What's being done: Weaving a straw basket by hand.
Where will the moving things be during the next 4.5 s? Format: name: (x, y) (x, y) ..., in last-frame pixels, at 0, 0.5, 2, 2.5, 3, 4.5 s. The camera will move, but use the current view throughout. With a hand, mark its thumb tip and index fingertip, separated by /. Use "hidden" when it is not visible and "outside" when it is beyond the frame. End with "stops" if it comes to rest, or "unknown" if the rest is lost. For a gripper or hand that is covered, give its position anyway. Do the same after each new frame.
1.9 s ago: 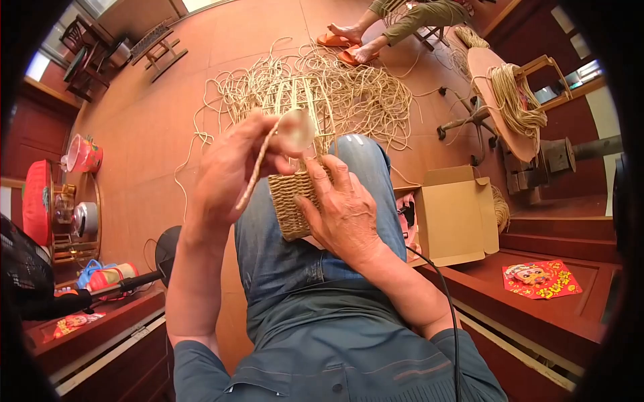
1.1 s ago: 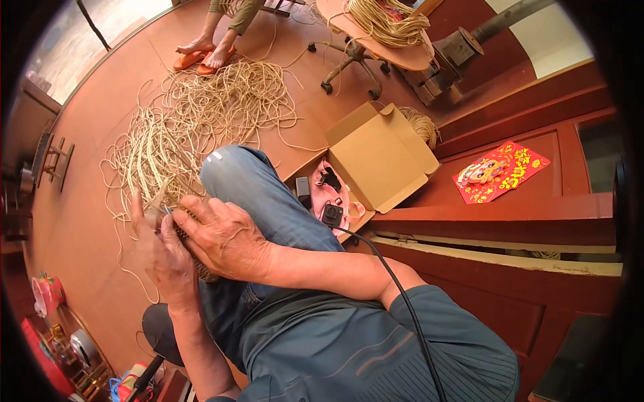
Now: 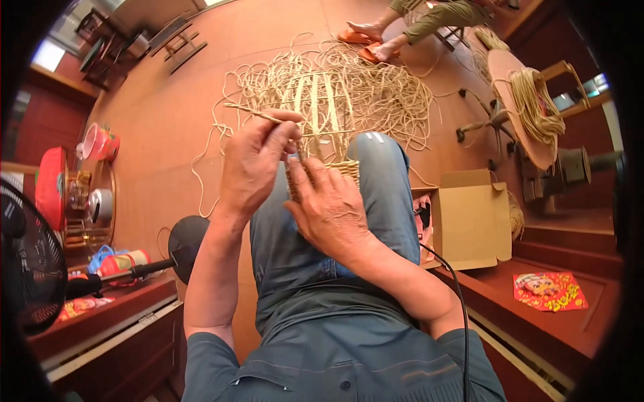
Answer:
short straw cord: (270, 118) (304, 127) (313, 145) (319, 152) (265, 160) (317, 125)
left hand: (289, 125)/(300, 120) (278, 162)/(279, 148) (291, 164)/(285, 140) (271, 165)/(269, 152) (239, 145)/(240, 157) (302, 162)/(293, 170)
right hand: (293, 205)/(296, 159) (295, 198)/(296, 162) (304, 195)/(298, 164) (308, 192)/(305, 159) (311, 192)/(308, 163) (308, 145)/(305, 124)

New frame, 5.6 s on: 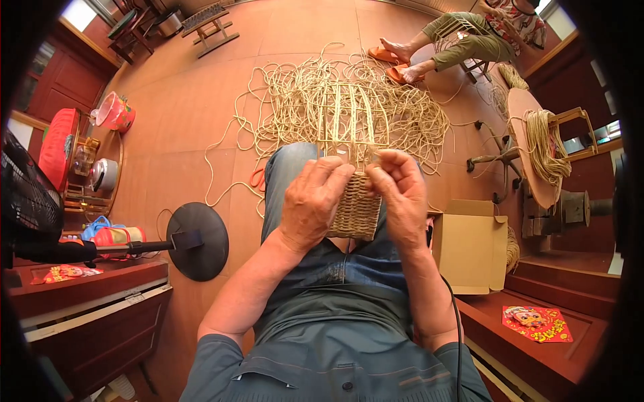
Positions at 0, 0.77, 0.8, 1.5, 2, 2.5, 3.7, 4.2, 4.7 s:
short straw cord: (372, 159) (383, 144) (383, 142) (389, 170) (392, 168) (398, 166) (377, 172) (376, 172) (371, 175)
left hand: (341, 178)/(349, 167) (361, 174)/(361, 168) (361, 174)/(362, 168) (361, 174)/(360, 167) (362, 174)/(363, 166) (381, 170)/(372, 171) (365, 163)/(365, 158) (366, 171)/(372, 159) (362, 185)/(359, 181)
right hand: (375, 169)/(378, 153) (372, 166)/(380, 138) (372, 165)/(380, 138) (380, 163)/(388, 159) (392, 165)/(391, 170) (400, 169)/(403, 168) (386, 175)/(378, 170) (384, 173)/(386, 170) (377, 178)/(378, 170)

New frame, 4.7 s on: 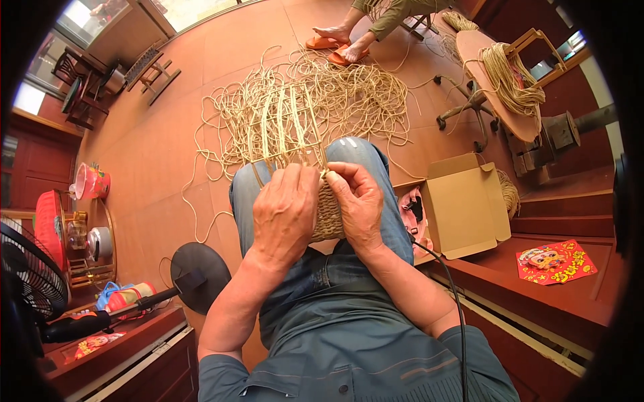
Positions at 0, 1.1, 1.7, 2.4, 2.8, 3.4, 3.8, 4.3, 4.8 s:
short straw cord: (324, 173) (298, 169) (289, 179) (297, 179) hidden hidden hidden hidden hidden
left hand: (314, 188)/(309, 185) (288, 170)/(289, 166) (273, 180)/(270, 173) (290, 182)/(286, 178) (289, 179)/(285, 181) (290, 181)/(283, 181) (289, 185)/(286, 186) (291, 175)/(282, 177) (283, 189)/(282, 182)
right hand: (331, 174)/(331, 165) (320, 187)/(308, 167) (315, 183)/(307, 168) (311, 182)/(306, 172) (308, 182)/(306, 173) (304, 179)/(306, 169) (303, 178)/(305, 170) (302, 173)/(306, 170) (305, 173)/(308, 171)

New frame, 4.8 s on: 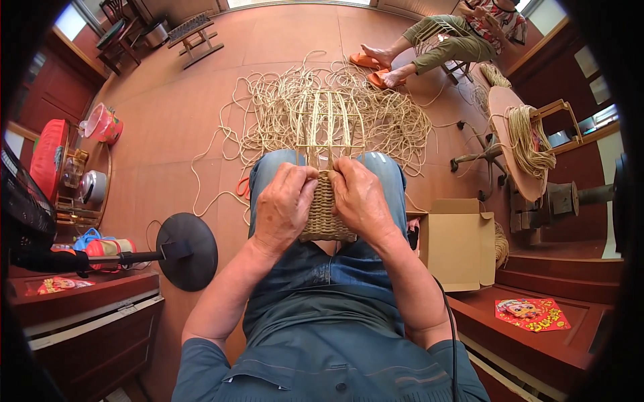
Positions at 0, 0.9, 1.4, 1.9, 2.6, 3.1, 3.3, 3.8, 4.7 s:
long straw cord: hidden hidden hidden hidden hidden hidden hidden (325, 157) (347, 133)
left hand: (312, 181)/(313, 174) (320, 178)/(318, 173) (318, 175)/(315, 172) (282, 165)/(286, 161) (274, 156)/(279, 162) (298, 149)/(299, 152) (310, 161)/(312, 159) (305, 151)/(311, 151) (297, 85)/(301, 84)
right hand: (335, 172)/(336, 172) (334, 170)/(338, 171) (335, 168)/(337, 172) (348, 183)/(347, 167) (418, 171)/(417, 172) (381, 181)/(378, 179) (382, 182)/(379, 180) (377, 181)/(373, 181) (393, 172)/(390, 170)

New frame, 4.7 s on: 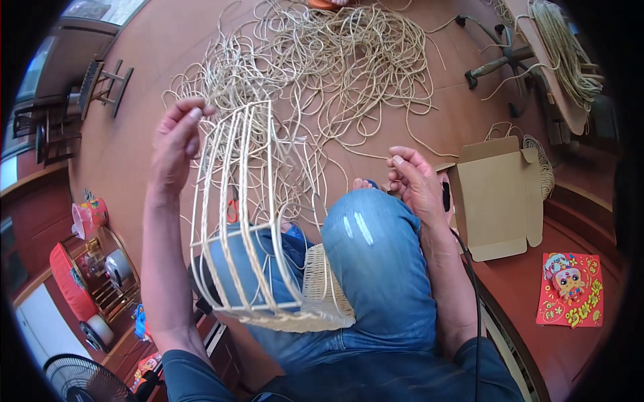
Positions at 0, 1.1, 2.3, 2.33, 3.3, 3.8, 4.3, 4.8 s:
partly woven straw basket: (264, 231) (264, 231) (264, 231) (264, 231) (264, 231) (260, 247) (253, 216) (261, 221)
long straw cord: (302, 136) (226, 221) (289, 343) (288, 337) (254, 357) (254, 293) (216, 265) (226, 276)
left hand: (193, 110)/(199, 102) (49, 286)/(47, 273) (269, 347)/(261, 327) (258, 339)/(251, 324) (302, 345)/(312, 328) (209, 277)/(220, 254) (225, 277)/(224, 250) (236, 290)/(247, 280)
right hand: (396, 157)/(389, 149) (530, 150)/(516, 139) (378, 310)/(337, 332) (386, 302)/(347, 323) (299, 339)/(290, 329) (327, 327)/(332, 308) unknown

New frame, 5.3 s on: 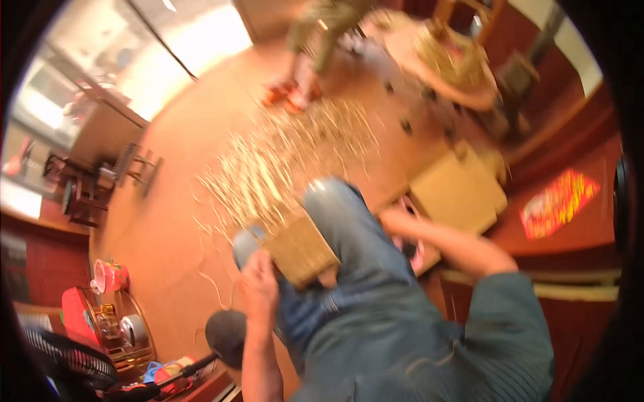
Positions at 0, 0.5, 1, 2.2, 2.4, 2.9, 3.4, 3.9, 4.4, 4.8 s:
long straw cord: hidden hidden hidden hidden (243, 297) (248, 306) (249, 309) (248, 256) (261, 249) (259, 247)
left hand: (264, 254)/(268, 264) (279, 251)/(278, 252) (282, 254)/(281, 255) (277, 258)/(276, 256) (278, 261)/(277, 260) (276, 261)/(277, 261) (278, 270)/(279, 268) (245, 262)/(252, 260) (257, 253)/(259, 248) (256, 252)/(259, 249)
right hand: (371, 224)/(374, 222) (395, 232)/(389, 216) (407, 222)/(402, 207) (406, 242)/(406, 230) (429, 256)/(428, 245) (411, 237)/(412, 239) (315, 227)/(307, 212) (314, 226)/(312, 200) (311, 227)/(304, 215) (302, 232)/(295, 224)

